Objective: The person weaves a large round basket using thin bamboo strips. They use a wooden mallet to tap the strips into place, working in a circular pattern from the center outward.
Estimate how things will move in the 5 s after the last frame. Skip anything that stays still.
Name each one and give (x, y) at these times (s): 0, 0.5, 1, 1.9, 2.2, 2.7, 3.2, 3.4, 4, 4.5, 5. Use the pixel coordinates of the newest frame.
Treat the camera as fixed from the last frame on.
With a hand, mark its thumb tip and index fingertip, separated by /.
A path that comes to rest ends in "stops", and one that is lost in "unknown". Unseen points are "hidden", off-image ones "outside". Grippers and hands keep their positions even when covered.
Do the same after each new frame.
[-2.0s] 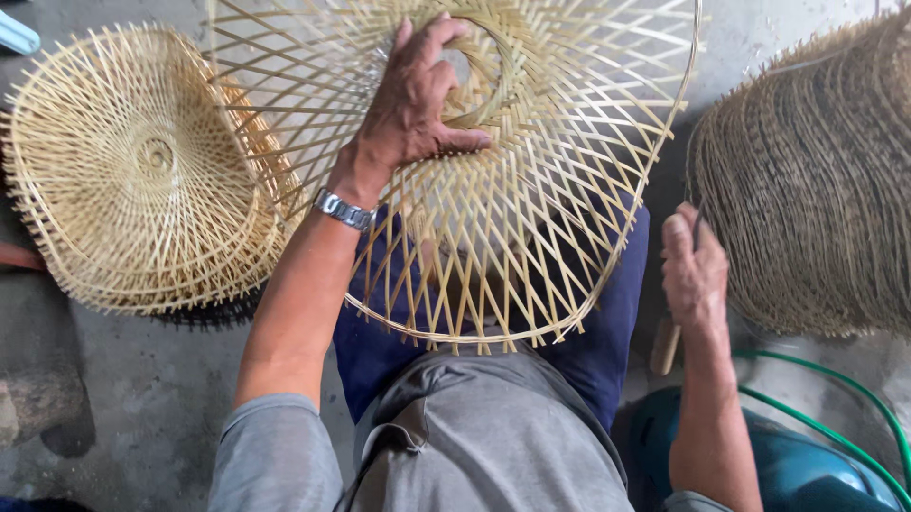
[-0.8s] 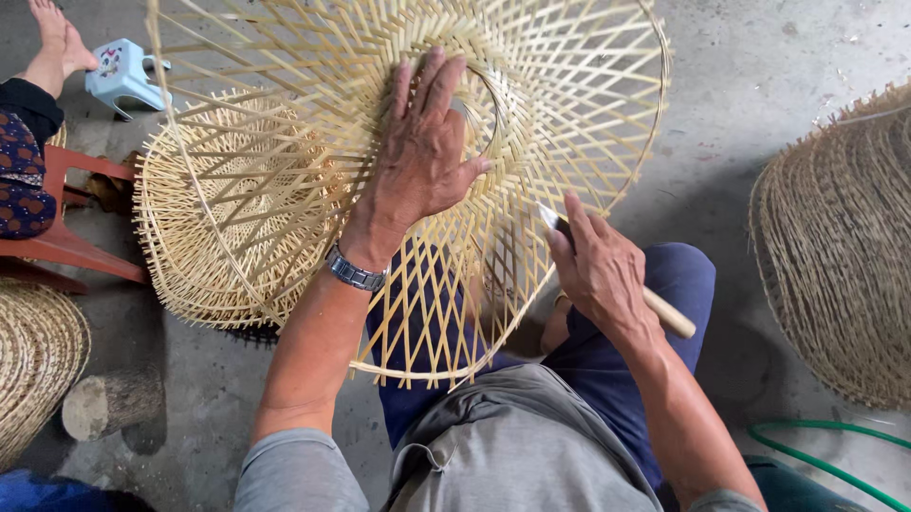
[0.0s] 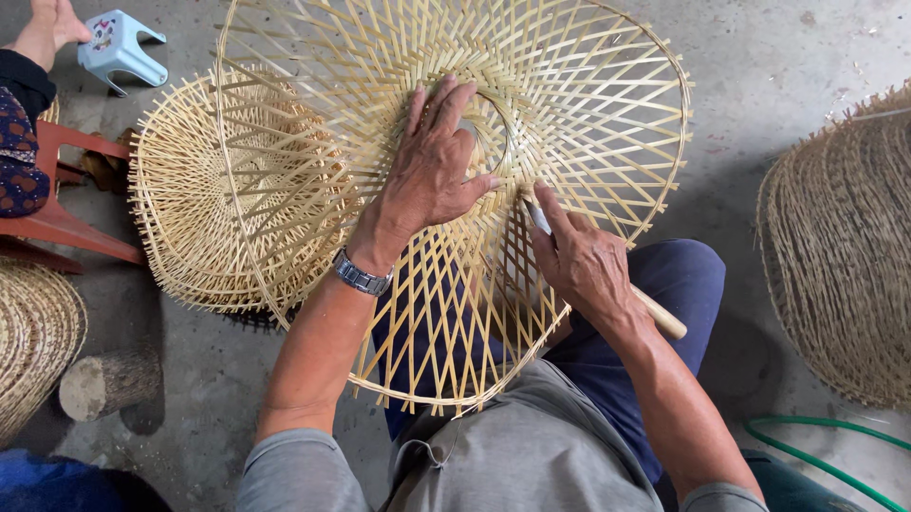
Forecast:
open-weave round bamboo basket: (458, 142) (464, 152) (435, 132) (400, 164) (402, 165) (405, 170) (409, 176) stops
knife with wooden handle: (606, 270) (603, 265) (696, 296) (613, 276) (599, 273) (562, 286) (568, 259) (569, 243) (548, 249) (554, 246) (548, 258)
left hand: (497, 183)/(463, 154) (491, 196)/(457, 170) (465, 176)/(429, 151) (449, 190)/(415, 176) (452, 198)/(419, 186) (455, 207)/(421, 194) (461, 215)/(428, 191) stops
right hand: (534, 231)/(542, 180) (532, 236)/(527, 194) (722, 211)/(722, 196) (588, 246)/(584, 244) (539, 229)/(556, 199) (543, 229)/(531, 244) (534, 224)/(541, 224) (539, 204)/(542, 194) (515, 211)/(524, 220) (515, 214)/(511, 208) (509, 219)/(520, 227)

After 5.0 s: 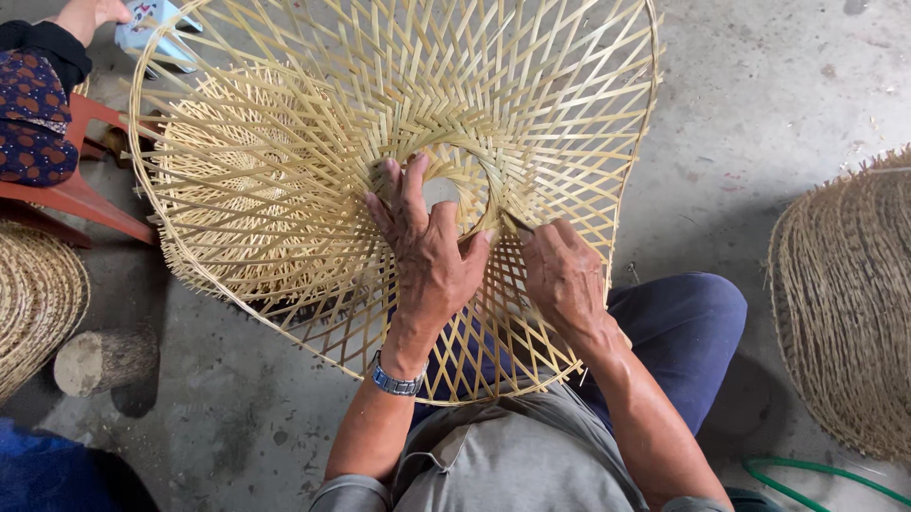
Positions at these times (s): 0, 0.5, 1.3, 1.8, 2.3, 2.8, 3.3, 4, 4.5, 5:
knife with wooden handle: (567, 276) (589, 266) (577, 265) (571, 270) (620, 261) (632, 270) (616, 269) (637, 260) (631, 267) (706, 262)
right hand: (530, 235)/(540, 243) (554, 219)/(566, 234) (534, 225)/(535, 225) (523, 235)/(525, 233) (575, 202)/(585, 212) (549, 231)/(569, 190) (562, 219)/(561, 182) (560, 217)/(574, 157) (553, 229)/(546, 182) (707, 201)/(718, 167)

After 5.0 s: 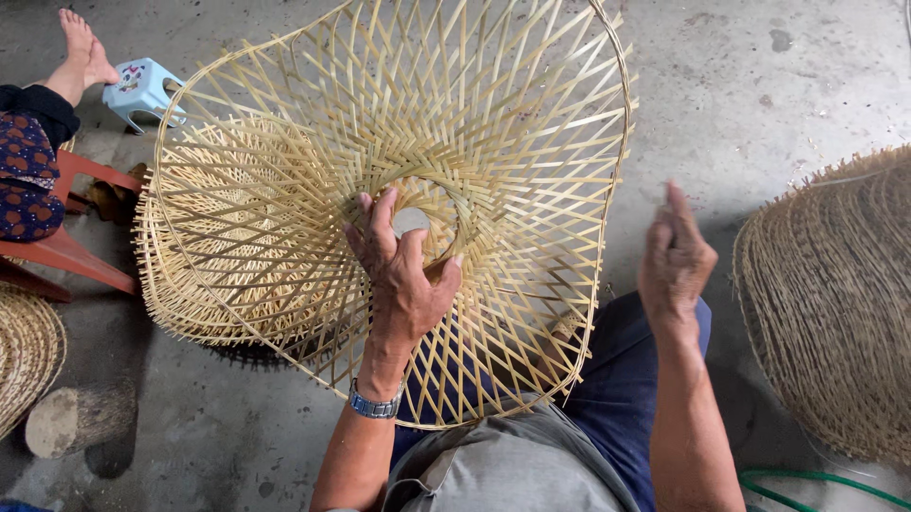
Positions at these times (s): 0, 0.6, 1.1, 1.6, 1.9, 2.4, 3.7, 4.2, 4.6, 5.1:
open-weave round bamboo basket: (410, 216) (366, 174) (366, 173) (377, 169) (359, 161) (410, 173) (425, 210) (432, 218) (428, 219) (435, 222)
knife with wooden handle: (672, 273) (693, 265) (689, 241) (614, 266) (606, 279) (594, 296) (571, 276) (552, 264) (611, 250) (570, 274)
left hand: (458, 257)/(426, 231) (438, 232)/(375, 201) (441, 235)/(380, 202) (441, 232)/(394, 198) (420, 226)/(376, 185) (461, 238)/(420, 200) (467, 276)/(438, 236) (449, 251)/(446, 246) (470, 289)/(442, 249) (480, 289)/(449, 260)
right hand: (668, 217)/(674, 186) (642, 212)/(695, 156) (630, 179)/(677, 116) (550, 220)/(548, 184) (576, 225)/(584, 194) (590, 234)/(585, 226) (508, 242)/(539, 178) (499, 231)/(507, 175) (586, 197)/(602, 161) (524, 246)/(547, 181)

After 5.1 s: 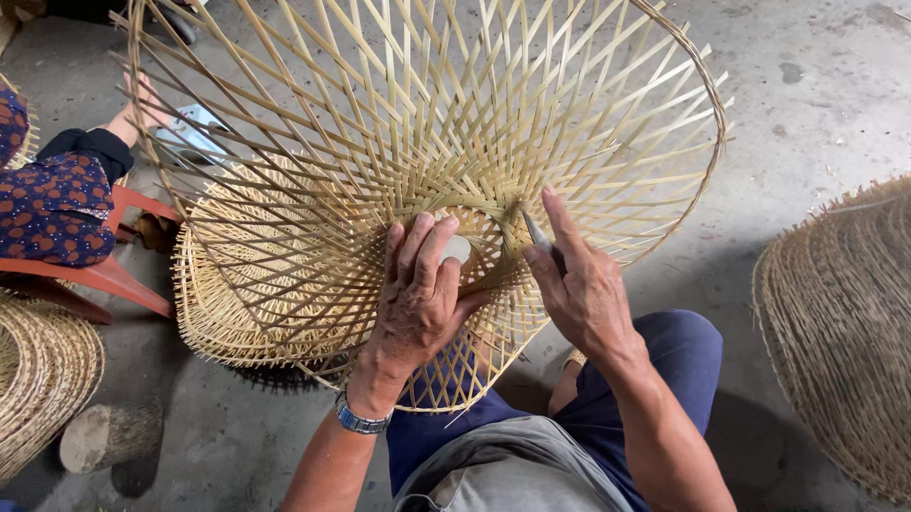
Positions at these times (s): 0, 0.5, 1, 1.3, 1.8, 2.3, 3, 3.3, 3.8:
open-weave round bamboo basket: (444, 230) (445, 236) (431, 235) (428, 215) (434, 172) (444, 182) (439, 191) stops
knife with wooden handle: (574, 282) (559, 274) (702, 312) (674, 315) (647, 407) (575, 323) (556, 316) (562, 315) (538, 310)
left hand: (487, 295)/(457, 266) (486, 299)/(459, 267) (481, 294)/(435, 259) (473, 272)/(427, 235) (480, 232)/(442, 198) (482, 225)/(452, 203) (482, 231)/(449, 211) (481, 233)/(450, 212) (457, 221)/(440, 211)
right hand: (530, 254)/(551, 191) (522, 233)/(524, 193) (718, 241)/(754, 226) (687, 242)/(678, 252) (695, 329)/(647, 325) (534, 291)/(552, 241) (502, 266)/(505, 229) (506, 269)/(506, 234) (503, 280)/(506, 236)

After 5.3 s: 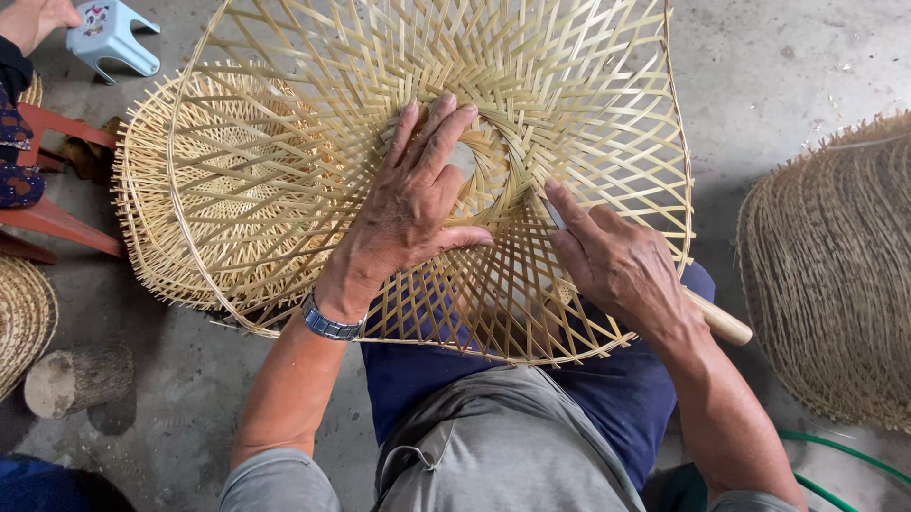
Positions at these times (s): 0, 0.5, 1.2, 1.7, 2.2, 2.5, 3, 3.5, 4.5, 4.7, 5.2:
knife with wooden handle: (646, 273) (638, 271) (638, 272) (626, 278) (577, 278) (588, 267) (600, 270) (560, 295) (600, 273) (621, 254) (612, 245)
left hand: (491, 246)/(444, 195) (493, 247)/(445, 197) (490, 253)/(454, 199) (493, 257)/(456, 201) (502, 240)/(467, 164) (501, 240)/(467, 159) (501, 243)/(467, 180) (504, 237)/(462, 162) (497, 247)/(461, 164) (495, 246)/(459, 168) (495, 248)/(458, 185)
right hand: (556, 241)/(554, 182) (555, 239)/(543, 190) (552, 237)/(565, 168) (548, 237)/(541, 184) (537, 240)/(535, 201) (553, 235)/(572, 184) (539, 221)/(553, 164) (507, 256)/(500, 210) (541, 221)/(542, 177) (582, 200)/(595, 154) (577, 201)/(595, 152)

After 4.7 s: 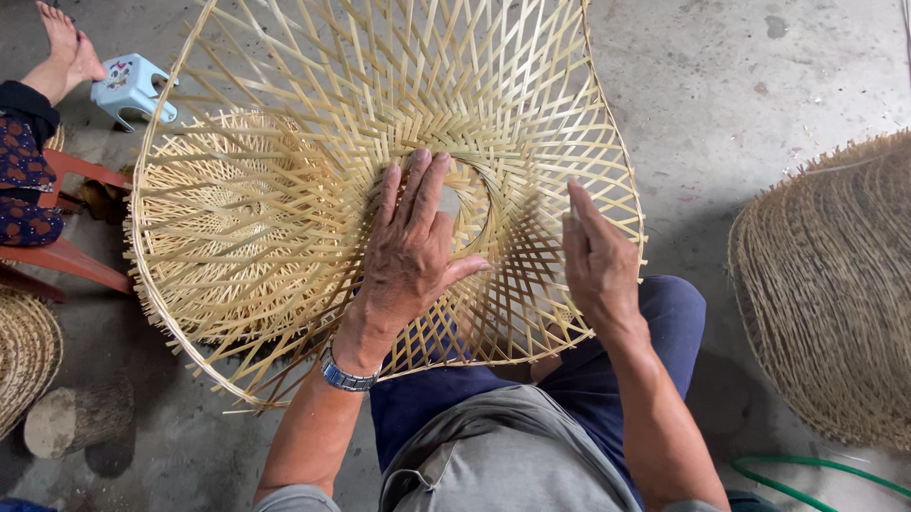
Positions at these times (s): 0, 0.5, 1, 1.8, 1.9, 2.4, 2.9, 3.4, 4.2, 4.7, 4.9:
open-weave round bamboo basket: (430, 199) (430, 199) (431, 200) (434, 202) (433, 201) (430, 201) (432, 200) (427, 197) (453, 173) stops
knife with wooden handle: (604, 270) (596, 262) (592, 276) (587, 256) (589, 258) (600, 282) (623, 294) (669, 327) (641, 284) stops
left hand: (485, 267)/(447, 195) (484, 269)/(447, 211) (488, 271)/(447, 220) (488, 272)/(450, 212) (487, 273)/(451, 205) (485, 270)/(452, 199) (491, 267)/(449, 209) (480, 270)/(437, 225) (501, 260)/(468, 187) (496, 267)/(461, 204) (496, 269)/(461, 202)
right hand: (564, 221)/(573, 178) (560, 222)/(575, 176) (566, 215)/(572, 182) (547, 213)/(557, 168) (547, 213)/(555, 172) (531, 237)/(536, 194) (586, 238)/(590, 205) (655, 243)/(659, 247) (550, 266)/(567, 203) (549, 265)/(556, 207) (550, 266)/(542, 218)

